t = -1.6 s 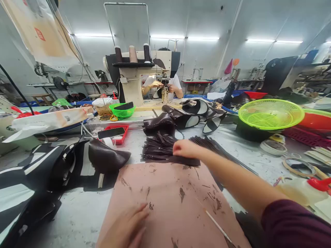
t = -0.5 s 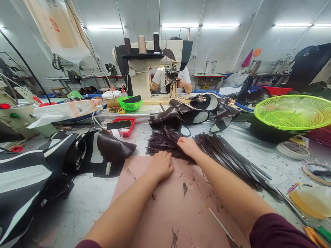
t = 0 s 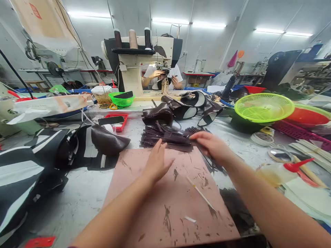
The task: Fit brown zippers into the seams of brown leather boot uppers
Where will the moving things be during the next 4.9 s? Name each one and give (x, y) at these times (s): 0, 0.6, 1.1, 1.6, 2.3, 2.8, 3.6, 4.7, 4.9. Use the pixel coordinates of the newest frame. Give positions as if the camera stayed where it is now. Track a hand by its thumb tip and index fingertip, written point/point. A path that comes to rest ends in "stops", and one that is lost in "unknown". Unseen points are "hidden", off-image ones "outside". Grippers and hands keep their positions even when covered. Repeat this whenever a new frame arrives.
brown zipper: (178, 140) (162, 210) (170, 217) (169, 217) (166, 208) (175, 208) (175, 215) (177, 220) (177, 220)
brown leather boot upper with gold buckle: (108, 143) (108, 143) (108, 143) (108, 143) (108, 143) (108, 143) (108, 143) (102, 149) (108, 160)
thin pale stick: (201, 194) (201, 194) (201, 194) (201, 194) (201, 194) (193, 176) (210, 174) hidden hidden
left hand: (167, 158)/(164, 145) (156, 221)/(154, 222) (144, 209)/(140, 220) (136, 213)/(135, 218) outside/(171, 226) outside/(181, 230) (155, 247)/(164, 236) (100, 133)/(96, 133) unknown
right hand: (196, 138)/(192, 139) (174, 225)/(173, 226) (182, 234)/(169, 225) (191, 216)/(184, 212) (210, 217)/(206, 225) (200, 177)/(192, 175) (211, 167)/(209, 169) unknown

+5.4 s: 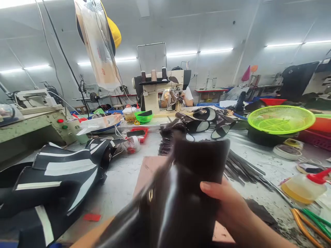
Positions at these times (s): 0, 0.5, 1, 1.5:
brown leather boot upper with gold buckle: (178, 196) (187, 174) (170, 154) (171, 162)
right hand: (198, 184)/(179, 169) (200, 125)/(192, 121) (180, 163)/(183, 175) (182, 158)/(182, 157)

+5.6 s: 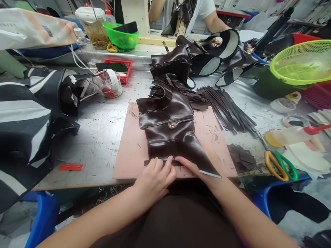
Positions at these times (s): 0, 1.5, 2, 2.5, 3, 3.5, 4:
brown zipper: (174, 163) (205, 151) (202, 150) (201, 151) (200, 152) (205, 146) (208, 150)
brown leather boot upper with gold buckle: (173, 130) (170, 123) (167, 121) (166, 121) (166, 122) (170, 118) (175, 120)
scissors with yellow and green handles: (277, 162) (277, 162) (277, 156) (228, 190) (224, 187) (262, 183) (282, 143)
small brown zipper offcut: hidden hidden hidden hidden (214, 148) (237, 148) hidden
left hand: (168, 189)/(173, 167) (200, 178)/(202, 155) (202, 182)/(201, 156) (204, 182)/(199, 154) (203, 180)/(199, 155) (203, 175)/(201, 151) (199, 156)/(205, 151)
right hand: (183, 158)/(185, 154) (210, 152)/(207, 153) (283, 165)/(293, 151) (219, 185)/(209, 178) (212, 177)/(209, 182) (262, 187)/(264, 170) (273, 144)/(272, 141)

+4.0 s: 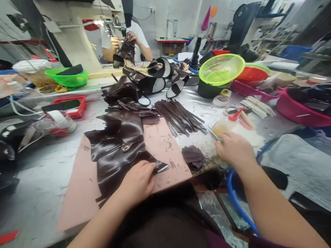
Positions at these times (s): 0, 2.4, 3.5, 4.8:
brown zipper: (159, 167) (76, 171) (118, 171) (105, 206)
brown leather boot upper with gold buckle: (120, 149) (100, 220) (123, 191) (124, 178)
scissors with yellow and green handles: (218, 138) (217, 155) stops
left hand: (151, 177)/(157, 168) (2, 211)/(15, 200) (91, 180)/(99, 177) (98, 218)/(101, 214)
right hand: (212, 142)/(212, 139) (120, 168)/(124, 151) (152, 197)/(135, 194) (107, 211)/(117, 209)

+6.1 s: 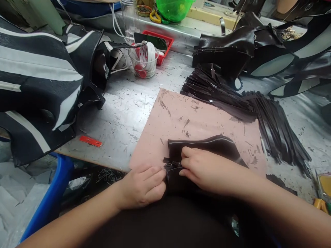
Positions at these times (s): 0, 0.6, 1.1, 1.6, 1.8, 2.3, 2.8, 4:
brown zipper: (175, 165) (173, 164) (177, 164) (182, 163) (192, 163) (193, 162) stops
brown leather boot upper with gold buckle: (202, 157) (201, 156) (205, 157) (202, 154) (199, 155) (198, 156) (197, 153) (196, 153)
left hand: (161, 184)/(163, 186) (160, 183)/(165, 185) (165, 181)/(170, 178) (179, 201)/(181, 168) (179, 194)/(181, 168) (178, 184)/(184, 165) (189, 182)/(197, 173) (212, 183)/(213, 172)
right hand: (181, 170)/(188, 175) (180, 167)/(185, 170) (181, 168)/(190, 171) (190, 161)/(195, 166) (201, 165)/(208, 170) (202, 161)/(206, 168) (201, 161)/(201, 164) (218, 160)/(221, 166)

